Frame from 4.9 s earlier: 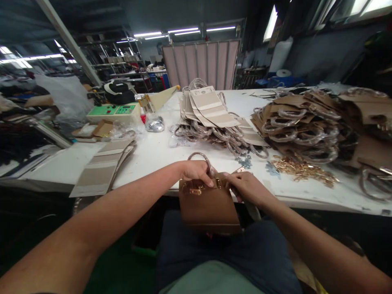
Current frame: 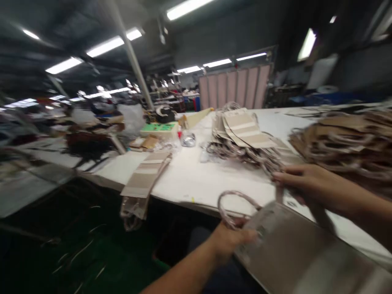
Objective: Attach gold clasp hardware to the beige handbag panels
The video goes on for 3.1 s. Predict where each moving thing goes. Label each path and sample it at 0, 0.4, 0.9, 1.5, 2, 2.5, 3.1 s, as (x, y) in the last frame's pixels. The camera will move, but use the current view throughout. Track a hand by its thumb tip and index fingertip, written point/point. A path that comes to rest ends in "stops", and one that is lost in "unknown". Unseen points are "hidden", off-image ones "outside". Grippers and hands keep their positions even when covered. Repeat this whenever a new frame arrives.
beige and brown handbag panel with handles: (300, 257) (300, 255) (294, 246) (314, 249) (318, 246) (308, 252) (310, 252)
small metal hand tool: (321, 216) (295, 212) (293, 206) (281, 205) (272, 207) (256, 197) (264, 208)
left hand: (263, 239)/(265, 231) (259, 227)/(259, 230) (260, 223)/(258, 230) (267, 217)/(265, 225) (267, 216)/(264, 225) (265, 219)/(263, 226) (266, 219)/(265, 227)
right hand: (252, 185)/(256, 188) (256, 187)/(262, 195) (265, 182)/(266, 185) (292, 198)/(292, 212) (283, 196)/(290, 214) (242, 185)/(254, 199) (273, 192)/(281, 212)

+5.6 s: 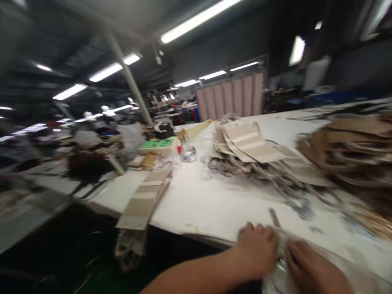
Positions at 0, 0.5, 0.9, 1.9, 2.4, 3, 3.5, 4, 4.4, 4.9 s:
beige and brown handbag panel with handles: (303, 270) outside outside (335, 291) (333, 291) outside outside outside outside outside
small metal hand tool: hidden (325, 239) (359, 220) (373, 225) (380, 226) (287, 223) (289, 228) (290, 228) (291, 231) (292, 227)
small silver backing plate: hidden hidden hidden hidden (363, 233) (276, 226) (279, 229) (279, 230) (279, 232) hidden
left hand: (284, 259)/(275, 240) (278, 246)/(279, 227) (277, 242)/(277, 225) (277, 242)/(278, 225) (277, 243)/(278, 225) (278, 246)/(276, 223) (279, 248)/(276, 224) (280, 249)/(277, 225) (277, 239)/(272, 218) (277, 231)/(272, 234)

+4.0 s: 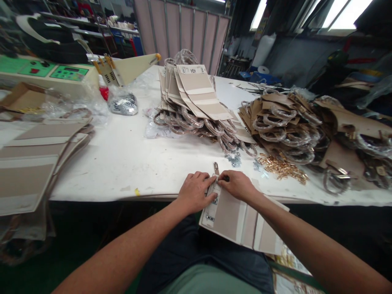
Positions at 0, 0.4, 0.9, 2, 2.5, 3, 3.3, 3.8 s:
small metal hand tool: (225, 178) (225, 180) (227, 177) (236, 170) (235, 170) (230, 165) (231, 169) (230, 165)
left hand: (216, 194)/(217, 178) (215, 188)/(214, 173) (216, 182)/(212, 185) (217, 180)/(213, 180) (221, 180)/(217, 180) (218, 178)/(214, 182) stops
right hand: (221, 181)/(219, 181) (221, 183)/(221, 182) (222, 181)/(222, 183) (237, 158)/(238, 172) (235, 153)/(236, 169) (218, 156)/(225, 171) (227, 155)/(233, 169) (225, 156)/(231, 171)

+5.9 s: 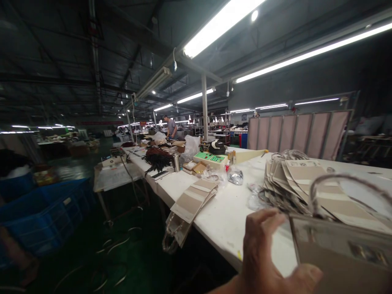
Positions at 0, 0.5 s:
beige and brown handbag panel with handles: (346, 257) (274, 251)
left hand: (330, 286)/(289, 220) (251, 245)/(251, 231)

